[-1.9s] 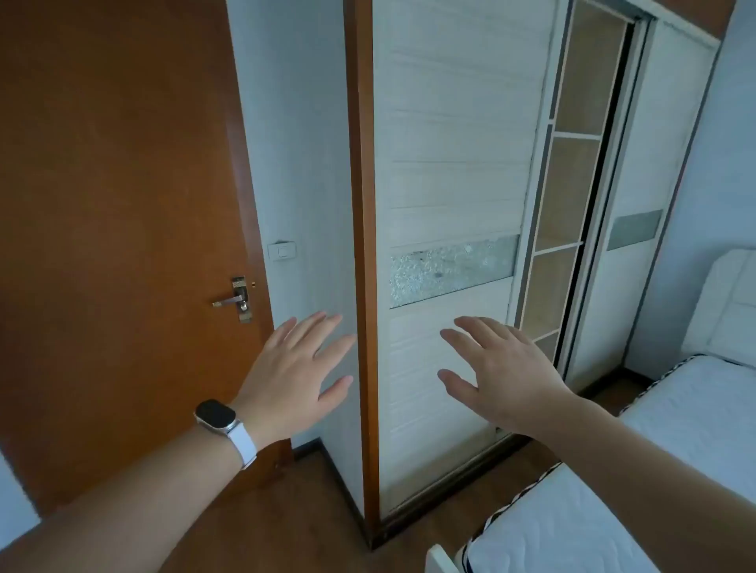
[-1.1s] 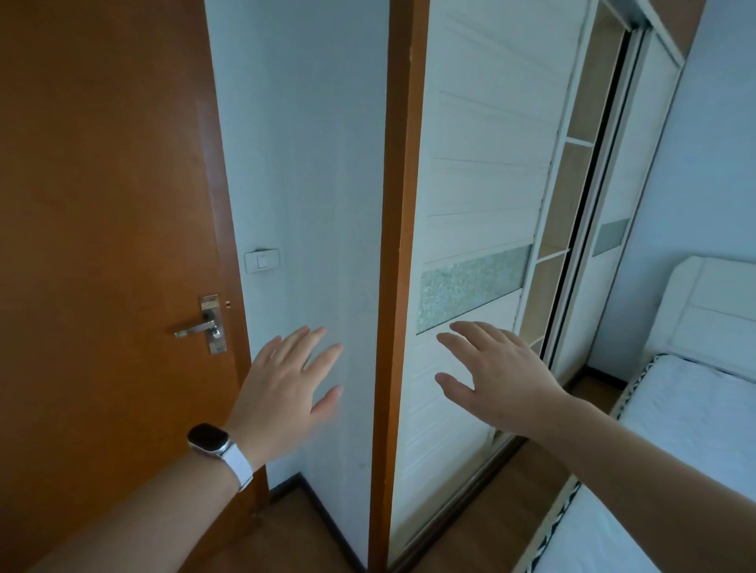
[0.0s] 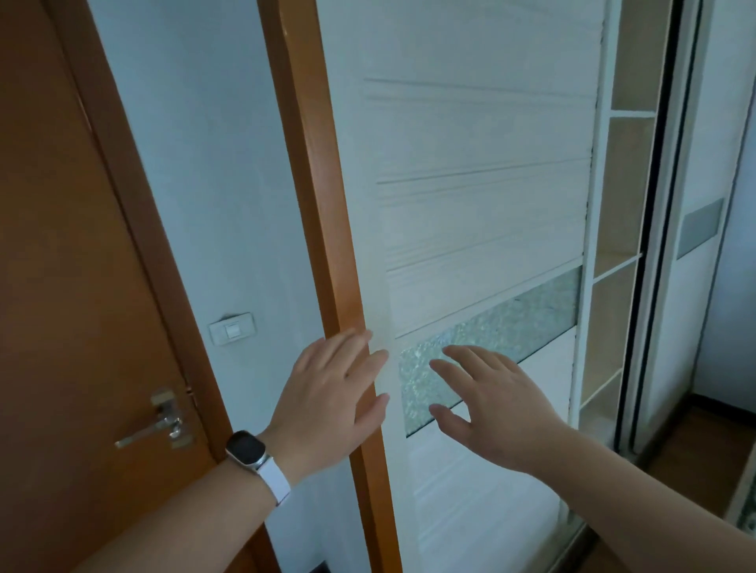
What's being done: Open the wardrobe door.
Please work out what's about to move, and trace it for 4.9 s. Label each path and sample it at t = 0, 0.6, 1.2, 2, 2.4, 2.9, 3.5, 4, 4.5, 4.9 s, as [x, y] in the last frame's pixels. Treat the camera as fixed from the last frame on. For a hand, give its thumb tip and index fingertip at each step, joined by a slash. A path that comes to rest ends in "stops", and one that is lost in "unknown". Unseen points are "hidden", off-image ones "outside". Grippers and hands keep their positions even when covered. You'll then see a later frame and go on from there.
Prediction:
white sliding wardrobe door: [482, 269] [482, 269] [469, 213] [450, 252] [468, 243] [498, 230] [529, 220] [540, 226] [548, 221] [569, 214]
left hand: [381, 393]/[379, 357] [386, 286]/[387, 259] [379, 267]/[376, 241] [382, 271]/[371, 229] [410, 275]/[403, 229] [452, 260]/[449, 222] [482, 247]/[480, 220] [499, 240]/[495, 215] [517, 235]/[513, 211] [542, 228]/[537, 203]
right hand: [437, 408]/[441, 371] [414, 325]/[421, 294] [398, 293]/[407, 263] [408, 267]/[411, 234] [431, 262]/[433, 230] [469, 249]/[471, 221] [495, 242]/[500, 217] [507, 238]/[511, 217] [523, 233]/[525, 213] [548, 225]/[550, 207]

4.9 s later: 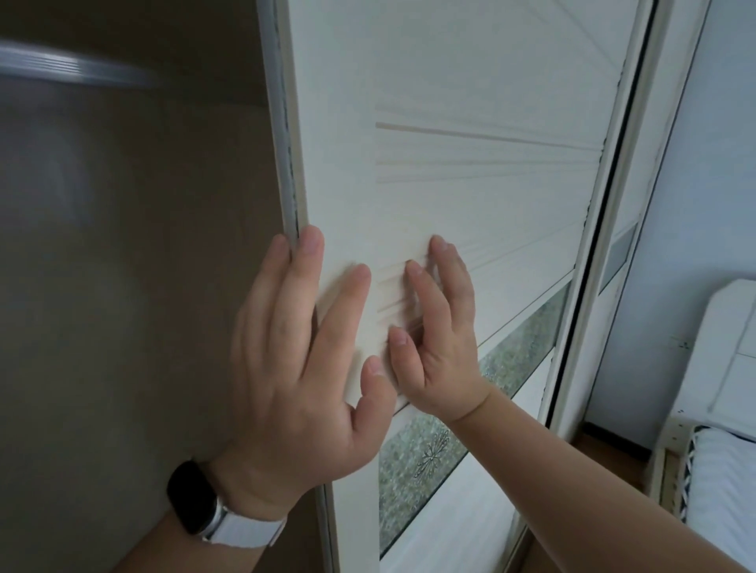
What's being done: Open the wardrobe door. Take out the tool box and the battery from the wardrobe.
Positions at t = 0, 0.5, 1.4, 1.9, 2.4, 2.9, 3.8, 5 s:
white sliding wardrobe door: [458, 272] [519, 247] [564, 239] [566, 252] [540, 301] [540, 301] hidden hidden
left hand: [368, 337]/[353, 258] [444, 297]/[432, 241] [487, 276]/[475, 240] [496, 283]/[488, 246] [363, 401]/[356, 362] outside/[187, 551] outside outside
right hand: [400, 311]/[412, 257] [459, 282]/[466, 239] [494, 266]/[506, 228] [508, 283]/[517, 246] [456, 379]/[448, 339] [271, 560]/[281, 510] outside outside

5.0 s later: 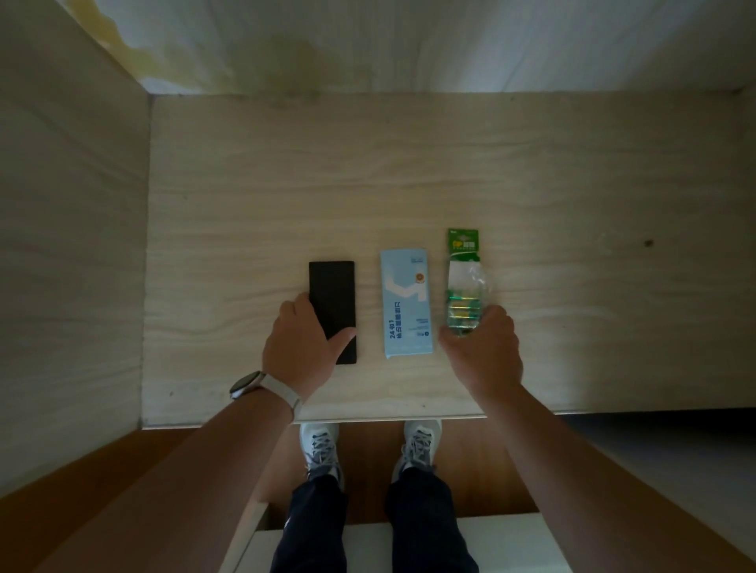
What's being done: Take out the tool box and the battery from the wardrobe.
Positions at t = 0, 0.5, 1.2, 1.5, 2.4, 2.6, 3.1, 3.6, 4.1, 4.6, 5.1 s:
black screwdriver tool case: [333, 311] [341, 308] [332, 307] [331, 312] [331, 313] [331, 317] [327, 320] [328, 320] [327, 309] [289, 303] [42, 283]
green battery pack: [464, 281] [464, 281] [451, 282] [408, 285] [406, 283] [397, 281] [398, 283] [399, 284] [405, 273] [407, 269] hidden
left hand: [352, 325]/[309, 297] [354, 329]/[324, 304] [334, 325]/[313, 310] [332, 329]/[309, 315] [329, 333]/[304, 319] [328, 336]/[303, 323] [323, 337]/[299, 325] [326, 337]/[302, 325] [325, 330]/[298, 318] [270, 359]/[223, 323] unknown
right hand: [443, 326]/[478, 317] [445, 328]/[468, 315] [441, 322]/[456, 318] [402, 323]/[416, 319] [373, 335]/[425, 311] [385, 336]/[427, 312] [390, 335]/[416, 304] [398, 331]/[420, 313] [399, 335]/[424, 311] [386, 399]/[425, 328] unknown

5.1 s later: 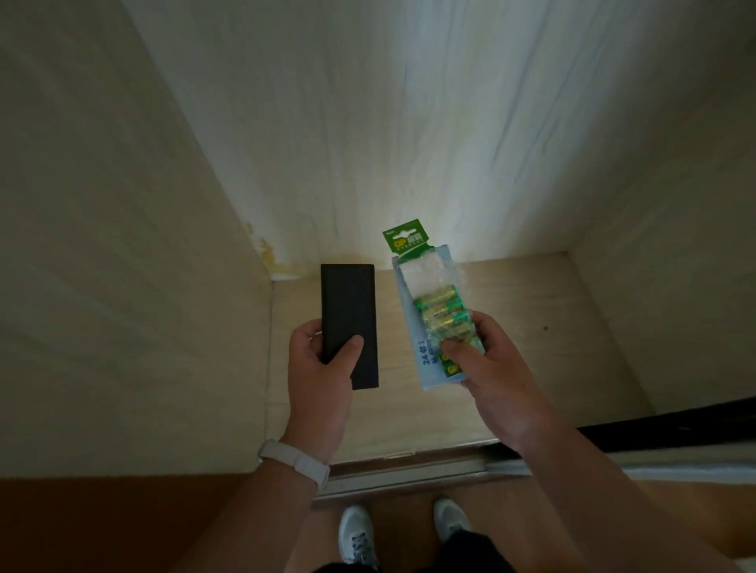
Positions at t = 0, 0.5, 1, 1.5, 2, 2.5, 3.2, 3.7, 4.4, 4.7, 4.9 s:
black screwdriver tool case: [350, 325] [346, 343] [266, 565] outside hidden hidden hidden hidden hidden hidden hidden
light blue tool kit box: [433, 318] [449, 319] [361, 462] outside outside hidden hidden hidden hidden hidden hidden
green battery pack: [433, 297] [446, 292] [342, 436] outside outside hidden hidden hidden hidden hidden hidden
left hand: [357, 339]/[332, 325] [352, 356]/[331, 340] outside outside unknown
right hand: [440, 346]/[440, 319] [475, 348]/[453, 311] [413, 496]/[368, 446] outside outside unknown

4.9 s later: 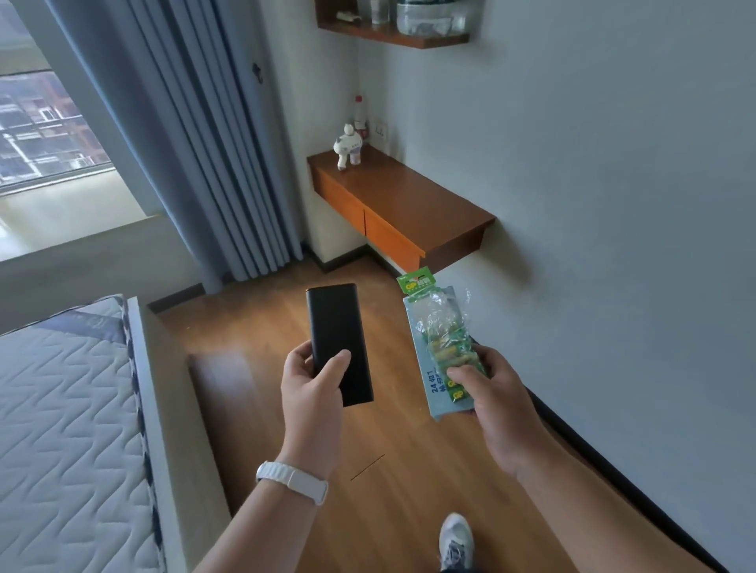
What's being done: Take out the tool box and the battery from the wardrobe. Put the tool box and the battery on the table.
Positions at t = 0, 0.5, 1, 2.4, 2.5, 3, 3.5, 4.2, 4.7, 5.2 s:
black screwdriver tool case: [340, 344] [350, 242] [359, 190] [316, 133] [323, 131] [357, 134] [371, 141] [374, 157] [378, 167] [377, 170]
light blue tool kit box: [439, 353] [429, 221] [424, 175] [353, 111] [359, 110] [381, 109] [376, 106] [382, 135] [390, 151] [391, 154]
green battery pack: [441, 334] [423, 238] [416, 196] [366, 141] [370, 140] [394, 143] [400, 144] [401, 175] [404, 190] [405, 192]
left hand: [343, 352]/[325, 338] [354, 245]/[337, 238] [363, 195]/[351, 187] [316, 135]/[311, 130] [324, 132]/[318, 127] [358, 134]/[353, 131] [371, 140]/[369, 137] [373, 157]/[374, 154] [377, 166]/[378, 164] [377, 169]/[378, 166]
right hand: [450, 372]/[447, 354] [429, 253]/[427, 248] [421, 207]/[420, 200] [364, 144]/[366, 142] [367, 142]/[370, 141] [387, 143]/[393, 145] [389, 145]/[396, 145] [389, 173]/[397, 179] [393, 187]/[401, 195] [395, 191]/[402, 198]

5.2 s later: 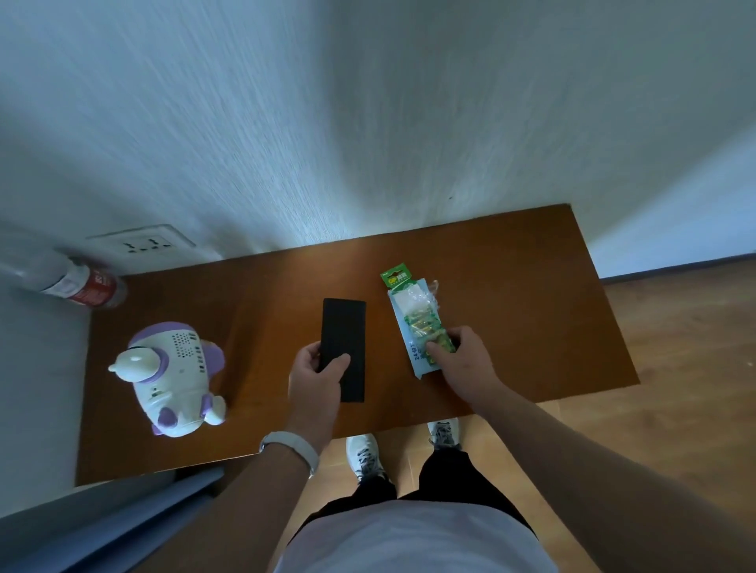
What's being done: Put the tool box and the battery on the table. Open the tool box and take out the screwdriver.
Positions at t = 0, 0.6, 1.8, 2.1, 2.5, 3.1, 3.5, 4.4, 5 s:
black screwdriver tool case: [344, 350] [346, 339] [386, 325] [385, 328] [394, 328] [405, 341] [364, 356] [332, 379] [330, 382]
green battery pack: [419, 314] [427, 314] [478, 313] stops
left hand: [341, 351]/[328, 340] [343, 340]/[333, 330] [382, 328]/[374, 319] [382, 330]/[372, 321] [387, 327]/[382, 320] [381, 316]/[399, 334] [340, 333]/[355, 345] [301, 331]/[318, 340] [303, 338]/[311, 333]
right hand: [428, 341]/[443, 334] [435, 340]/[447, 336] [489, 340]/[503, 340] [494, 340]/[506, 339] [484, 335]/[483, 332] [415, 308]/[403, 340] [364, 334]/[358, 346] [324, 346]/[323, 350] [321, 359]/[318, 345]

